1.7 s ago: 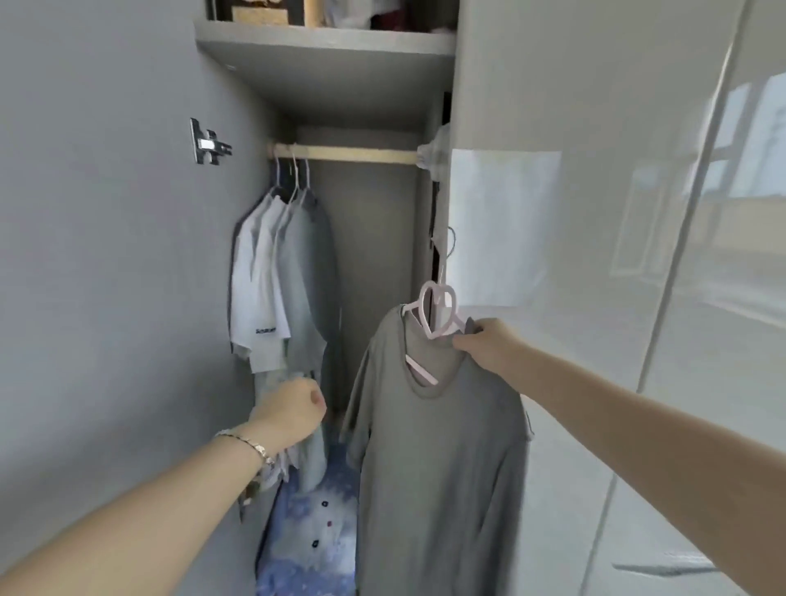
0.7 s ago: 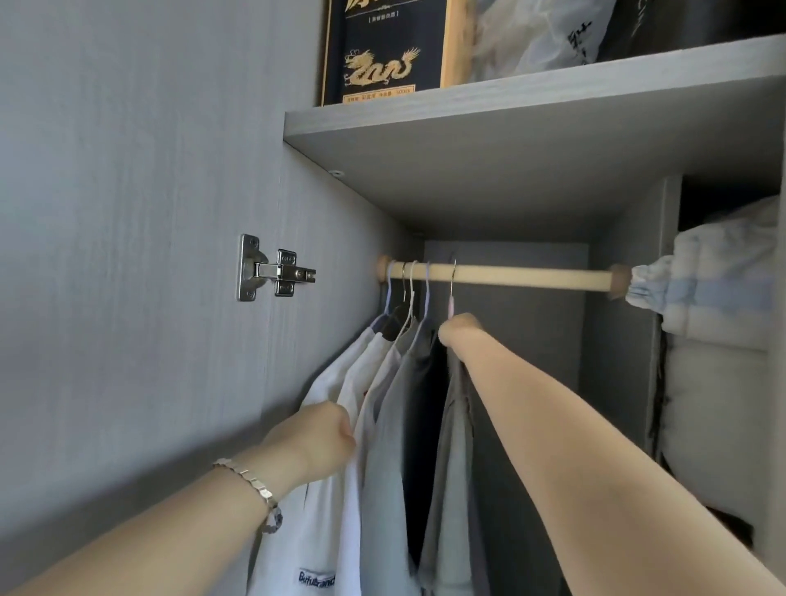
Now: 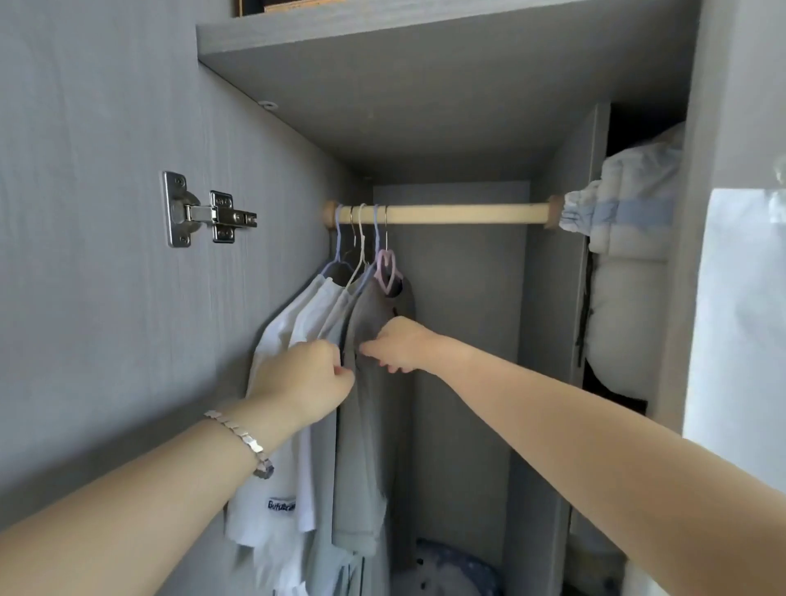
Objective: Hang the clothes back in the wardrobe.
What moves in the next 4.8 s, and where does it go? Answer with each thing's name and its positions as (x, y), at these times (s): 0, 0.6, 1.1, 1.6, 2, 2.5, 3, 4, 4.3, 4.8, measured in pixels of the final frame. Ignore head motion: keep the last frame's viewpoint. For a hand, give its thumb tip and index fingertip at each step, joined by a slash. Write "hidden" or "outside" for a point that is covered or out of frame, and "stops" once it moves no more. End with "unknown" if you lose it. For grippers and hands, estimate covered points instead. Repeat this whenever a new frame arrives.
left hand: (340, 363)/(333, 379) outside unknown

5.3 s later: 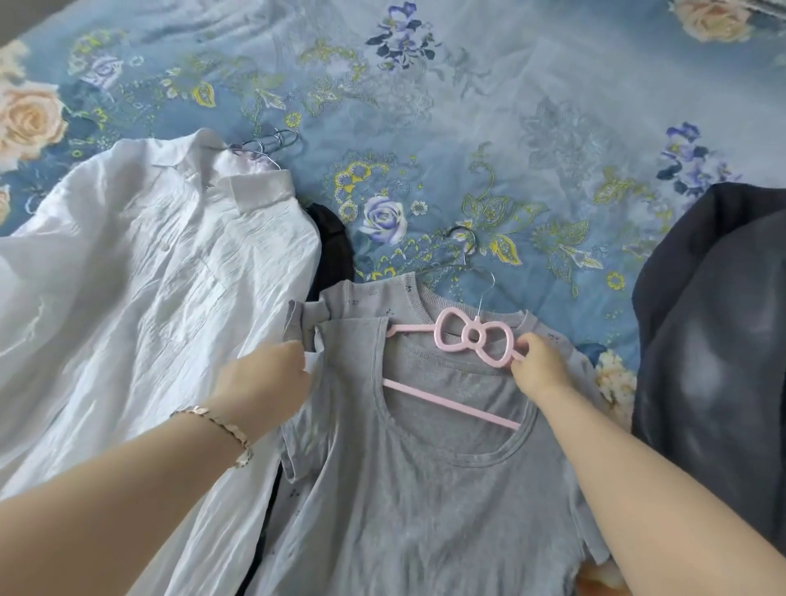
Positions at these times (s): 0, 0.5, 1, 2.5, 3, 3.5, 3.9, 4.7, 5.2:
gray scoop-neck T-shirt on pink bow hanger: (430, 504) outside hidden hidden hidden hidden hidden hidden hidden
left hand: (291, 364)/(295, 368) (198, 474)/(216, 467) unknown
right hand: (516, 359)/(514, 350) (550, 443)/(549, 432) unknown

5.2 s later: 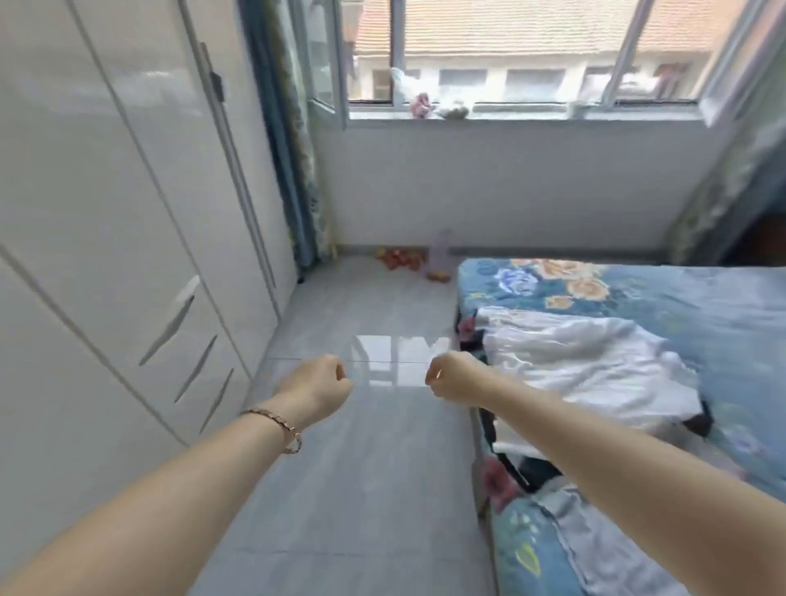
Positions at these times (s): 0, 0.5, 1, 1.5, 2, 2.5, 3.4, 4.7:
gray patterned knit top on wire hanger: (608, 547) (608, 547) (645, 595) (670, 582) (716, 532) (599, 440) (21, 436) hidden
left hand: (341, 379)/(343, 387) (664, 432)/(662, 435) (677, 464)/(685, 471) (670, 453)/(675, 458) (665, 416)/(674, 421) (438, 372)/(452, 380) outside unknown
right hand: (439, 380)/(429, 388) outside outside outside outside (637, 355)/(658, 384) outside unknown

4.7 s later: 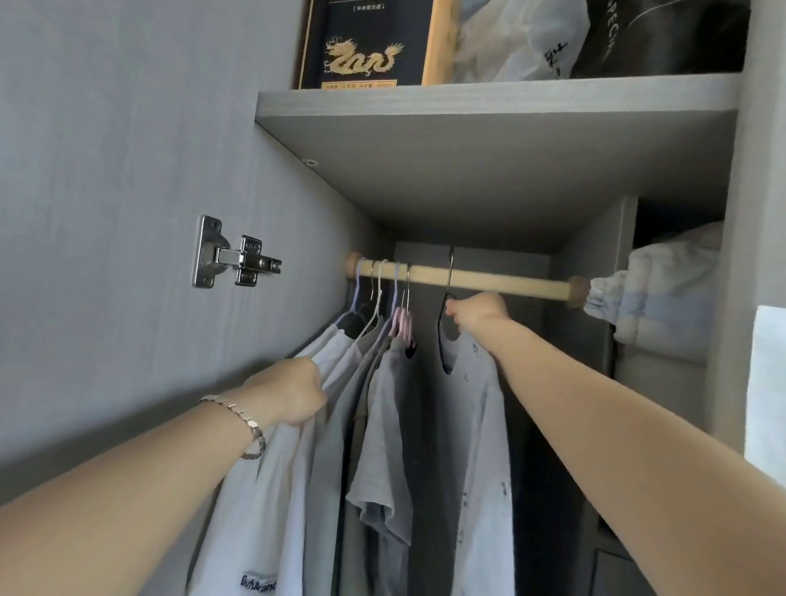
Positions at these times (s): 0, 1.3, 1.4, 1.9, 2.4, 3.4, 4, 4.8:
gray patterned knit top on wire hanger: (476, 473) (394, 461) stops
left hand: (307, 398)/(312, 411) outside unknown

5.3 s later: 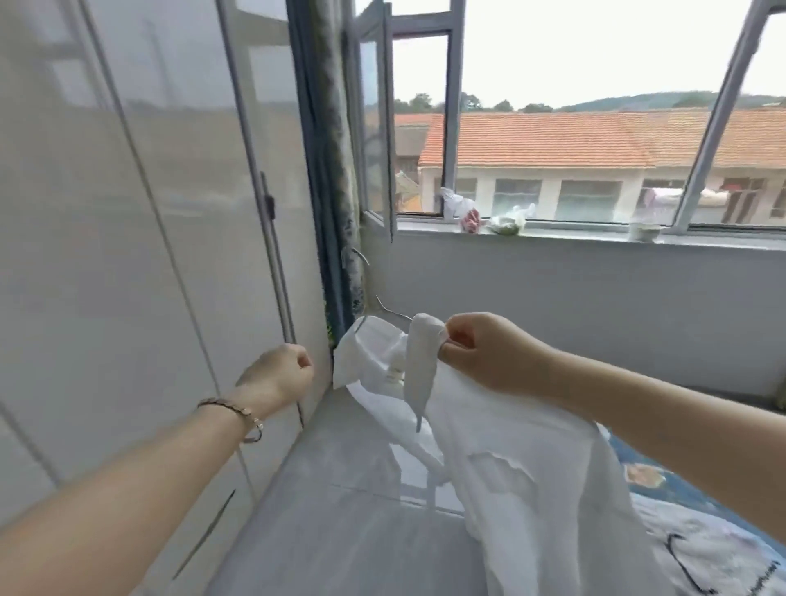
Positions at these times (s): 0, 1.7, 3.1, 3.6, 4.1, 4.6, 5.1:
cream cardigan with black trim on pink hanger: (712, 553) (712, 553) (712, 553) (712, 553) (712, 553) (734, 568) (764, 539)

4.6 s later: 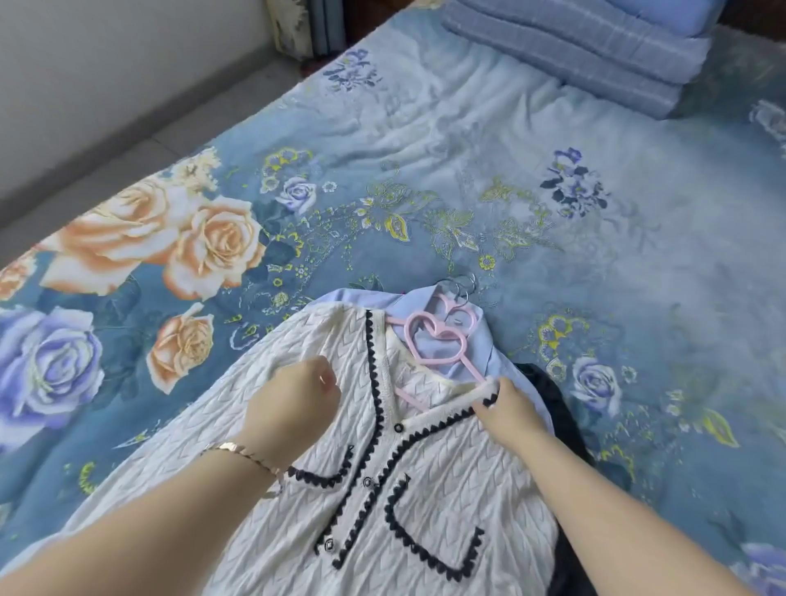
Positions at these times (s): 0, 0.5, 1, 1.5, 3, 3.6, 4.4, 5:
cream cardigan with black trim on pink hanger: (362, 498) (365, 516) hidden hidden hidden hidden hidden hidden
left hand: (326, 373)/(333, 375) (280, 396)/(291, 402) unknown
right hand: (476, 401)/(496, 385) (473, 430)/(448, 429) unknown

